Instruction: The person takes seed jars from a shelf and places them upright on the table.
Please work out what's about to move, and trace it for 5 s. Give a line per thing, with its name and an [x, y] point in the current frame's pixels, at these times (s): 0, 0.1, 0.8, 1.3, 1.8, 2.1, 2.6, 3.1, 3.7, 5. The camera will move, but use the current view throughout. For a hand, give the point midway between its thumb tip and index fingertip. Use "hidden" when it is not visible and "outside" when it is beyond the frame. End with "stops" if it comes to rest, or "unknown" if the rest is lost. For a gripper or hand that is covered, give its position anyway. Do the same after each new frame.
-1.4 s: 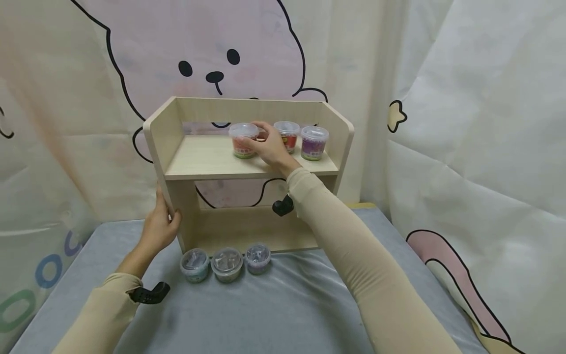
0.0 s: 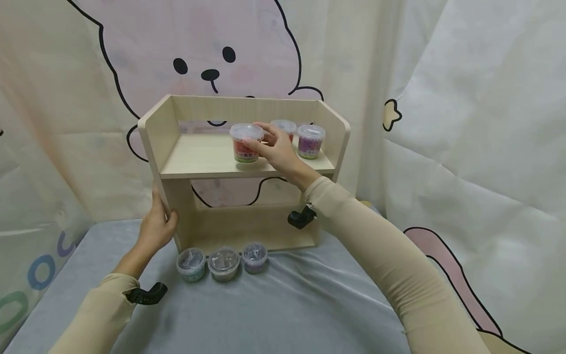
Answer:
clear seed jar with red label: [246, 143] [247, 145] [263, 174] [271, 195] [275, 219] [278, 222] [281, 234] [281, 245] [283, 253] [283, 255]
right hand: [252, 131] [252, 134] [268, 163] [274, 189] [279, 215] [281, 218] [285, 231] [284, 243] [285, 249] [294, 182]

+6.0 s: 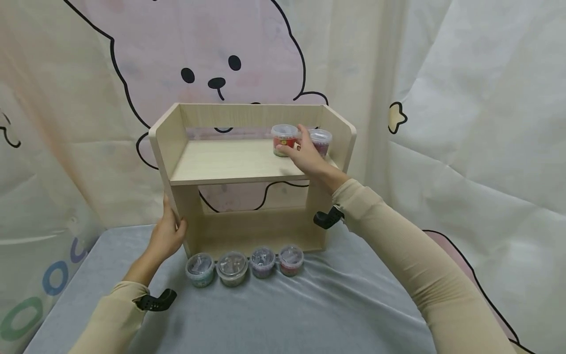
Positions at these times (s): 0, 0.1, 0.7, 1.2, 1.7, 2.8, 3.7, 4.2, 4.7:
clear seed jar with red label: [285, 140] [285, 139] [278, 140] [275, 141] [273, 142] [279, 144] [290, 161] [303, 184] [316, 212]
right hand: [292, 133] [290, 131] [287, 128] [279, 133] [280, 133] [284, 135] [296, 153] [311, 177] [322, 207]

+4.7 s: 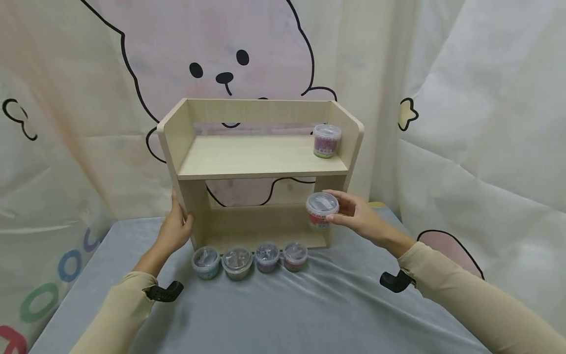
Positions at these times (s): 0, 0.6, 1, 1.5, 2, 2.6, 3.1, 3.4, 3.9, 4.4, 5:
clear seed jar with red label: [322, 209] [325, 231] [323, 241] [321, 251] stops
right hand: [328, 205] [332, 228] [330, 238] [328, 249] [327, 251] [329, 242] [332, 231] [333, 220] [331, 205] [335, 173] [333, 140]

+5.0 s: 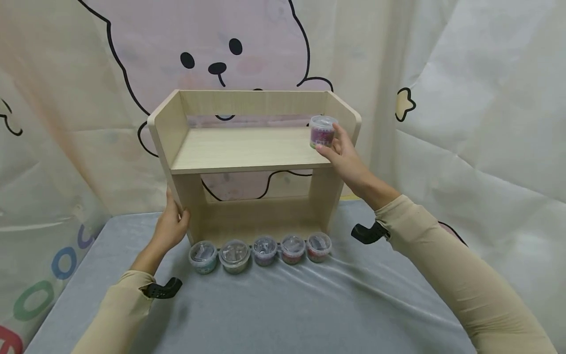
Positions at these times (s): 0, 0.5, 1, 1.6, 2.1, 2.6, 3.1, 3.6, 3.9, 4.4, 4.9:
clear seed jar with purple label: [322, 132] [317, 132] [316, 132] [313, 134] [312, 133] [306, 137] [315, 152] [330, 177] [333, 187] [339, 207] [348, 217]
right hand: [330, 132] [331, 122] [322, 117] [316, 122] [316, 122] [310, 124] [318, 141] [334, 170] [336, 181] [342, 201] [350, 213]

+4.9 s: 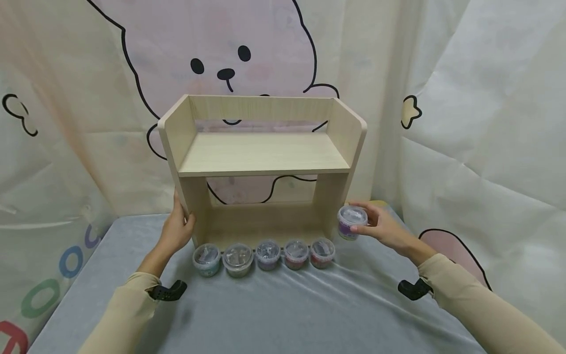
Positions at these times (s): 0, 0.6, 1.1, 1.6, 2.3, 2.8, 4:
clear seed jar with purple label: [352, 222] [353, 233] [352, 241] [350, 250] stops
right hand: [354, 218] [358, 230] [356, 239] [354, 247] [352, 248] [352, 247] [356, 235]

